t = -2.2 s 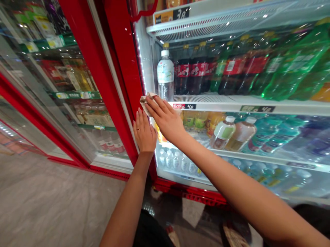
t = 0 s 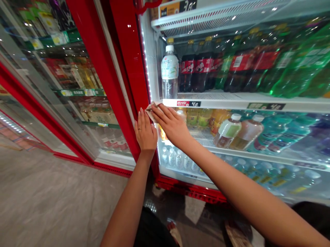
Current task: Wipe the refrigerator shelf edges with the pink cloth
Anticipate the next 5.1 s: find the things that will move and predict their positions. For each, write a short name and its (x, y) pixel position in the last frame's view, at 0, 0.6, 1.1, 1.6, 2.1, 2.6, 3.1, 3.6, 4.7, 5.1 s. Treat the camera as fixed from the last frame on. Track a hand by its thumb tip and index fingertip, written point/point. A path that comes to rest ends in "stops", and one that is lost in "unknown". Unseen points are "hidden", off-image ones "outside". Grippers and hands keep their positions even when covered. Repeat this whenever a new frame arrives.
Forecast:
pink cloth: (160, 114) (166, 115) (167, 115) (169, 114) (173, 113) (173, 114) (174, 115) (176, 116) (180, 115) (182, 115)
left hand: (150, 125)/(145, 110) (150, 126)/(145, 111) (151, 127)/(146, 112) (153, 128)/(149, 113) (155, 129)/(153, 114) (156, 129)/(154, 115) (157, 130)/(155, 115) (157, 130)/(155, 115) (158, 130)/(158, 117) (158, 131)/(158, 118)
right hand: (162, 122)/(149, 112) (168, 124)/(153, 114) (168, 124)/(154, 112) (171, 123)/(157, 111) (173, 123)/(160, 109) (173, 124)/(160, 110) (174, 124)/(162, 112) (176, 125)/(164, 112) (181, 124)/(168, 109) (182, 125)/(172, 111)

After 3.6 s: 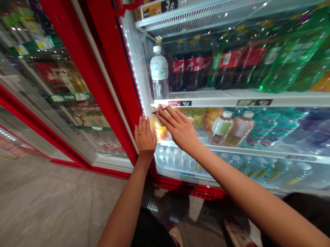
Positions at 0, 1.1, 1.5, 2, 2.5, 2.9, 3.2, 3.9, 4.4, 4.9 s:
pink cloth: (168, 117) (170, 115) (173, 116) (174, 121) (177, 121) (177, 121) (175, 119) (181, 123) (184, 122) (188, 122)
left hand: (150, 131)/(147, 117) (151, 131)/(150, 118) (151, 132)/(151, 119) (152, 133)/(152, 119) (153, 133)/(154, 119) (153, 134)/(154, 120) (153, 134)/(155, 120) (158, 135)/(161, 120) (162, 135)/(166, 121) (167, 137)/(175, 124)
right hand: (169, 126)/(154, 113) (172, 124)/(157, 111) (174, 125)/(161, 112) (176, 128)/(164, 117) (179, 127)/(166, 116) (181, 128)/(166, 118) (178, 126)/(164, 115) (185, 129)/(169, 121) (187, 129)/(171, 120) (190, 129)/(177, 119)

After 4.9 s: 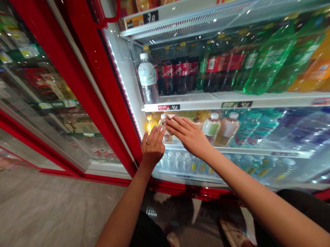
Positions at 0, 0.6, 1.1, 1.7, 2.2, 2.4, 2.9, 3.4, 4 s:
pink cloth: (176, 126) (181, 126) (182, 127) (183, 127) (184, 126) (185, 126) (186, 125) (187, 126) (190, 125)
left hand: (158, 141)/(164, 128) (160, 142)/(167, 130) (160, 142)/(169, 130) (161, 143)/(170, 131) (161, 143)/(171, 132) (161, 143)/(171, 131) (162, 144)/(172, 132) stops
right hand: (179, 132)/(164, 124) (184, 133)/(168, 125) (186, 134)/(171, 125) (189, 134)/(173, 125) (188, 134)/(173, 124) (192, 133)/(177, 124) (192, 133)/(176, 124) (193, 133)/(178, 124) (196, 133)/(182, 123)

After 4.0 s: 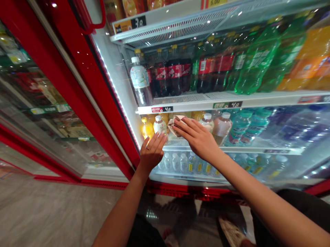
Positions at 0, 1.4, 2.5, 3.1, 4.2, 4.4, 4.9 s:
pink cloth: (182, 127) (181, 124) (181, 123) (182, 123) (187, 122) (185, 125) (185, 124)
right hand: (189, 134)/(174, 125) (187, 132)/(173, 122) (188, 131)/(172, 120) (189, 132)/(173, 121) (192, 130)/(177, 120) (192, 133)/(175, 123) (191, 132)/(175, 123)

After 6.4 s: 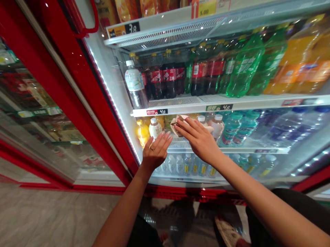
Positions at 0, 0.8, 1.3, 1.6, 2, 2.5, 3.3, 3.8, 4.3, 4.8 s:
pink cloth: (185, 126) (193, 126) (195, 127) (192, 130) (194, 123) (197, 126) (197, 124) (204, 124) (213, 124) (215, 125)
left hand: (161, 147)/(173, 136) (167, 146)/(178, 135) (172, 145)/(182, 134) (177, 146)/(188, 135) (192, 138)/(198, 127) (192, 133)/(198, 126) (197, 133)/(207, 121) (198, 133)/(214, 119) (208, 133)/(225, 118) (210, 135)/(228, 119)
right hand: (190, 135)/(177, 125) (195, 136)/(185, 124) (198, 136)/(187, 125) (194, 138)/(185, 129) (201, 133)/(210, 117) (228, 136)/(233, 125) (235, 142)/(245, 129) (240, 141)/(250, 126) (240, 141)/(251, 127) (246, 142)/(259, 127)

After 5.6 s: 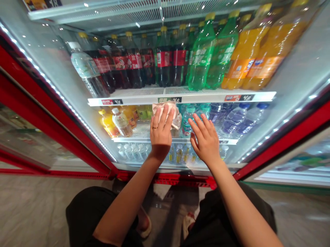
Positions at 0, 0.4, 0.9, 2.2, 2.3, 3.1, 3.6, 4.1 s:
pink cloth: (167, 116) (165, 117) (165, 117) (185, 116) (185, 119) (191, 116) (196, 118) (202, 119)
left hand: (164, 127)/(172, 109) (162, 127)/(171, 109) (163, 128)/(171, 110) (181, 127)/(195, 111) (180, 129)/(195, 115) (186, 128)/(201, 113) (189, 129)/(208, 115) (193, 131)/(215, 117)
right hand: (193, 134)/(192, 120) (194, 134)/(194, 120) (195, 135)/(195, 122) (202, 134)/(206, 121) (204, 134)/(208, 121) (210, 135)/(218, 121) (217, 135)/(227, 119) (223, 134)/(235, 118)

